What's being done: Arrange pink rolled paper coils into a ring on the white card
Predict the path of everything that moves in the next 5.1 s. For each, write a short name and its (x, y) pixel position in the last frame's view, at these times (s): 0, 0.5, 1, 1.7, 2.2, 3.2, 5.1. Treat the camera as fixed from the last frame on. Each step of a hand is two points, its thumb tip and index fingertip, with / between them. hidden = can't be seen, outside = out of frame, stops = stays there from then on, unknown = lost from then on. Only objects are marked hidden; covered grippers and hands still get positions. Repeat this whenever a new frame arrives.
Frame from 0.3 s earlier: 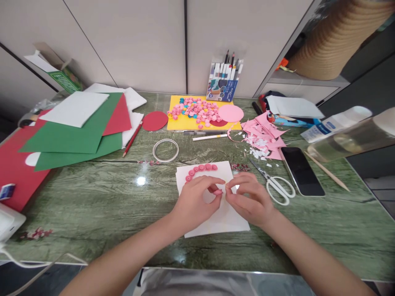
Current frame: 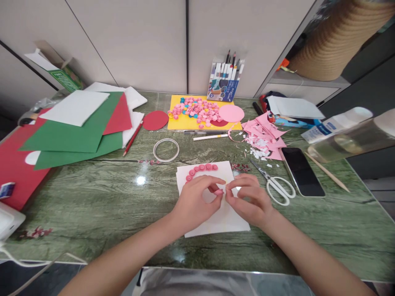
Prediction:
pink rolled paper coil: (218, 192) (219, 193) (218, 194) (218, 192) (218, 192) (215, 181) (212, 180)
left hand: (219, 195)/(225, 186) (219, 196)/(225, 186) (220, 195)/(224, 186) (224, 193)/(225, 189) (224, 193)/(224, 189) (220, 183)/(218, 179) (217, 181)/(214, 173)
right hand: (226, 196)/(230, 204) (227, 197)/(230, 206) (228, 198)/(231, 209) (229, 202)/(233, 214) (229, 202)/(233, 212) (230, 186)/(245, 171) unknown

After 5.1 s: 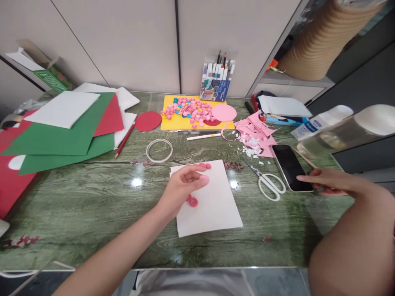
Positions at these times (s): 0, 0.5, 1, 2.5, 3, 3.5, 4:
left hand: (208, 180)/(206, 172) (212, 187)/(206, 176) (208, 181)/(203, 173) stops

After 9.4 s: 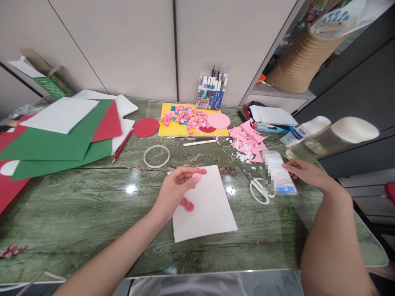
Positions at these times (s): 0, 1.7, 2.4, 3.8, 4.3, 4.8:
pink rolled paper coil: (196, 177) (195, 176) (203, 190) (205, 187) stops
left hand: (199, 178)/(198, 173) (198, 176)/(196, 175) (209, 190)/(203, 178) (207, 188)/(206, 185) stops
right hand: (284, 164)/(289, 168) (286, 158)/(296, 167) (218, 188)/(209, 183) (212, 190)/(210, 189) stops

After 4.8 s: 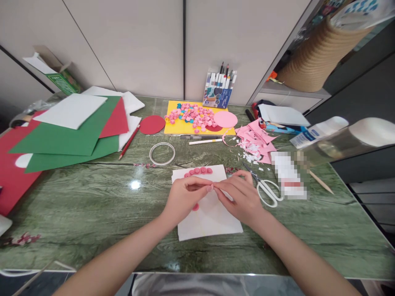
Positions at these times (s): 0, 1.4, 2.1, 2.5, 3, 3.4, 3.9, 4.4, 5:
right hand: (218, 189)/(215, 187) (219, 189)/(222, 192) (220, 188)/(224, 191) (215, 193)/(217, 198) (220, 189)/(223, 193) stops

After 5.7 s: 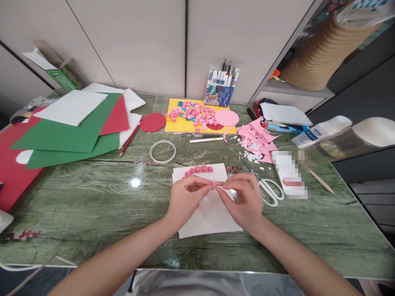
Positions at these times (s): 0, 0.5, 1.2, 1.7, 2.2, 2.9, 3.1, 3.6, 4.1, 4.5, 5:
small white tape backing scrap: hidden hidden hidden hidden (219, 187) (220, 185) (240, 165) hidden hidden hidden hidden
right hand: (221, 187)/(224, 188) (223, 189)/(223, 188) (221, 189)/(221, 189) (222, 188)/(222, 191) (220, 189)/(222, 192) (221, 184)/(224, 189) (243, 166)/(243, 170) (266, 153)/(264, 149) (225, 196)/(223, 195) (226, 190)/(221, 188) (224, 185)/(223, 186)

